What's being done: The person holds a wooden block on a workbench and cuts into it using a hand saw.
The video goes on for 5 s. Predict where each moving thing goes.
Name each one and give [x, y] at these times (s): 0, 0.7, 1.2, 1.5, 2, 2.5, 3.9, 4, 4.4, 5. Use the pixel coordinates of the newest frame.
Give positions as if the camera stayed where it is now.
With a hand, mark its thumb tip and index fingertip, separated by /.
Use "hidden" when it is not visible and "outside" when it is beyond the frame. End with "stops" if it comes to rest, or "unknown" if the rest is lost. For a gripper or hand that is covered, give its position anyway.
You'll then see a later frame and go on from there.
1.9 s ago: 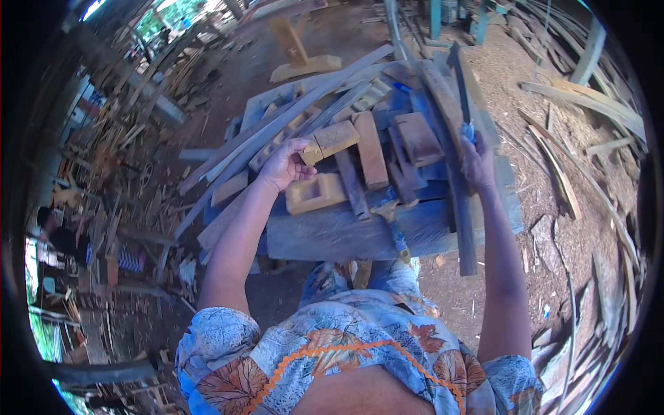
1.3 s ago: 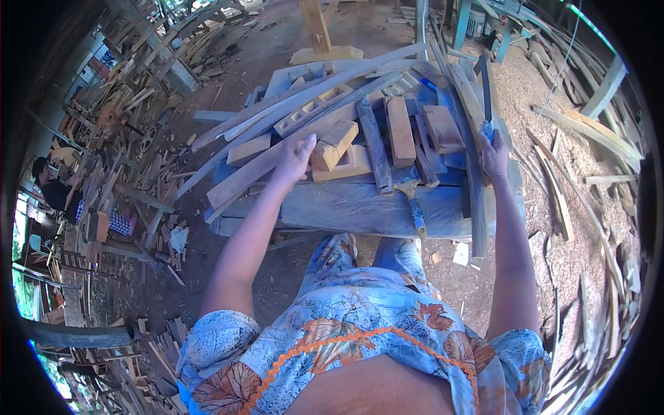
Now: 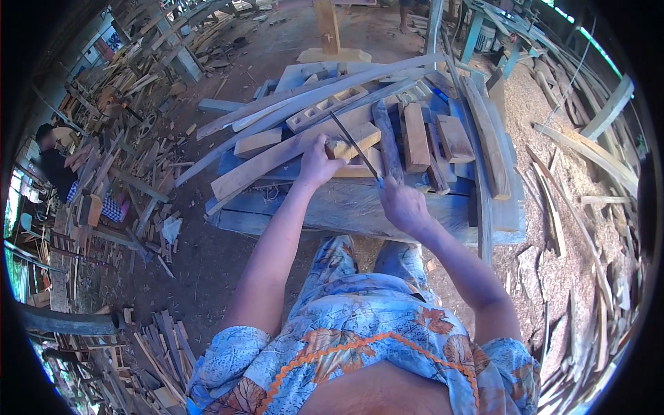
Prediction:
hand saw with blue handle: [359, 151] [339, 132] [345, 144] [341, 140] [334, 124] [362, 165] [343, 134] [337, 126] [361, 165] [369, 173]
right hand: [386, 193]/[390, 187] [363, 167]/[365, 163] [374, 186]/[375, 180] [370, 183]/[372, 178] [358, 160]/[362, 157] [392, 210]/[396, 203] [370, 171]/[374, 169] [362, 166]/[365, 165] [394, 213]/[398, 209] [396, 223]/[402, 217]

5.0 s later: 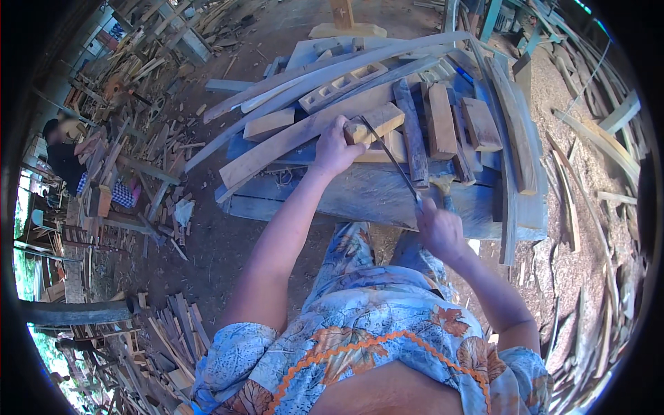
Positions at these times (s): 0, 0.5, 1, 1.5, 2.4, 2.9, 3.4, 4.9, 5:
hand saw with blue handle: [392, 159] [384, 148] [362, 116] [357, 106] [388, 152] [365, 119] [359, 106] [390, 154] [386, 149]
right hand: [420, 214]/[426, 208] [414, 204]/[420, 202] [390, 159]/[393, 158] [384, 146]/[387, 146] [418, 208]/[421, 204] [392, 166]/[398, 161] [386, 148]/[391, 149] [413, 201]/[419, 198] [411, 197]/[417, 193]

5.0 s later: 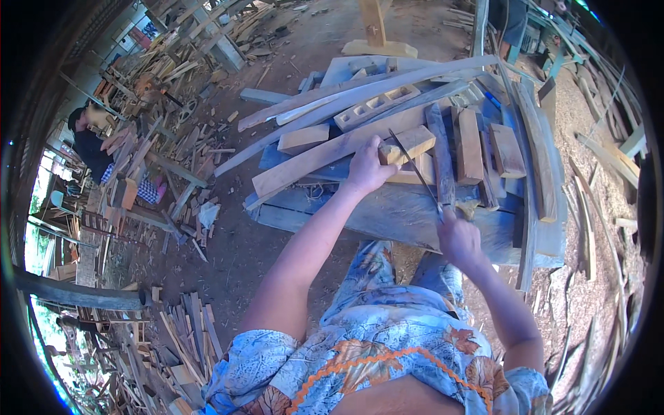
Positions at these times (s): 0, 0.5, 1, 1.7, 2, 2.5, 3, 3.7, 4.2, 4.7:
hand saw with blue handle: [417, 171] [418, 171] [403, 148] [411, 166] [395, 137] [418, 174] [421, 180] [421, 181] [410, 163] [395, 137]
right hand: [437, 219]/[444, 216] [437, 218]/[443, 213] [426, 198]/[430, 196] [435, 216]/[438, 214] [423, 183]/[424, 182] [441, 220]/[444, 217] [441, 226]/[444, 223] [445, 230]/[447, 223] [436, 213]/[437, 209] [421, 184]/[422, 183]

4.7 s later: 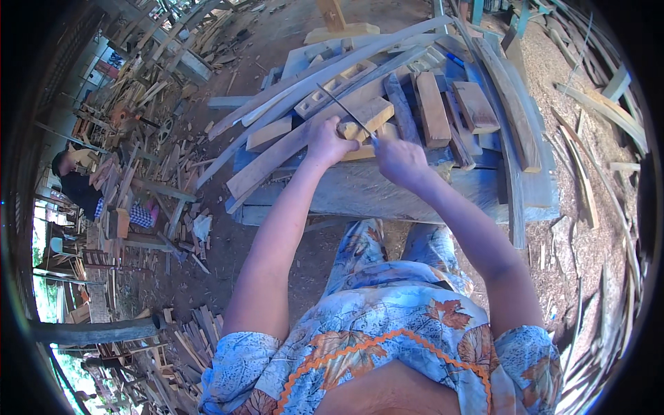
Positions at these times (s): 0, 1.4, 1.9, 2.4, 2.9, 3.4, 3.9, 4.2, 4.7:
hand saw with blue handle: [350, 114] [365, 132] [348, 109] [356, 118] [376, 141] [376, 141] [354, 119] [372, 136] [379, 144]
right hand: [386, 156]/[387, 154] [402, 178]/[403, 173] [381, 149]/[385, 149] [390, 161]/[393, 156] [410, 186]/[414, 181] [407, 187]/[413, 183] [390, 162]/[393, 160] [405, 179]/[409, 176] [411, 187]/[415, 185]

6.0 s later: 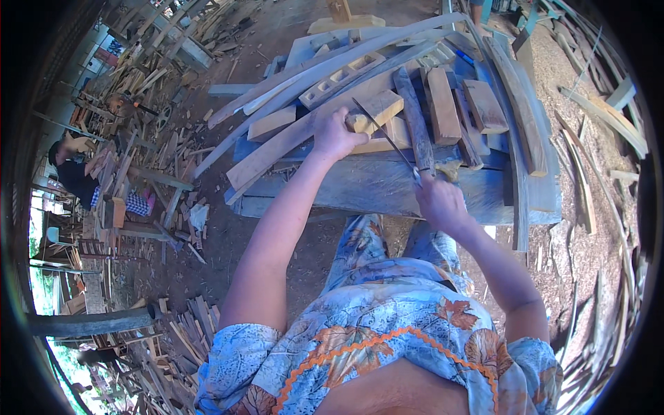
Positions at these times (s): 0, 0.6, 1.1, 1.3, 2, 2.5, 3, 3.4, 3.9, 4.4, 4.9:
hand saw with blue handle: [389, 139] [388, 136] [389, 138] [380, 126] [367, 111] [386, 135] [385, 132] [357, 98] [359, 100] [389, 131] [390, 138]
right hand: [420, 186]/[424, 184] [417, 183]/[424, 180] [418, 187]/[423, 182] [411, 171]/[416, 167] [401, 155]/[406, 154] [416, 182]/[420, 176] [415, 180]/[422, 178] [388, 141]/[392, 141] [392, 144]/[396, 144] [419, 181]/[425, 179] [423, 188]/[430, 179]

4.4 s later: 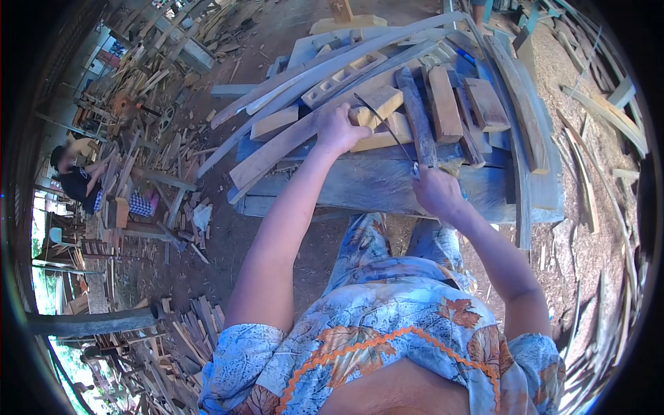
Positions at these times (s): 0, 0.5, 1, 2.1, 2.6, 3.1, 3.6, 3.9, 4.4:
hand saw with blue handle: [388, 130] [390, 137] [361, 101] [379, 123] [388, 134] [370, 115] [357, 96] [390, 138] [383, 128]
right hand: [419, 179]/[425, 177] [423, 186]/[430, 177] [395, 142]/[399, 144] [411, 165]/[416, 161] [420, 180]/[426, 176] [406, 164]/[412, 160] [388, 140]/[395, 139] [421, 184]/[426, 178] [417, 176]/[422, 174]

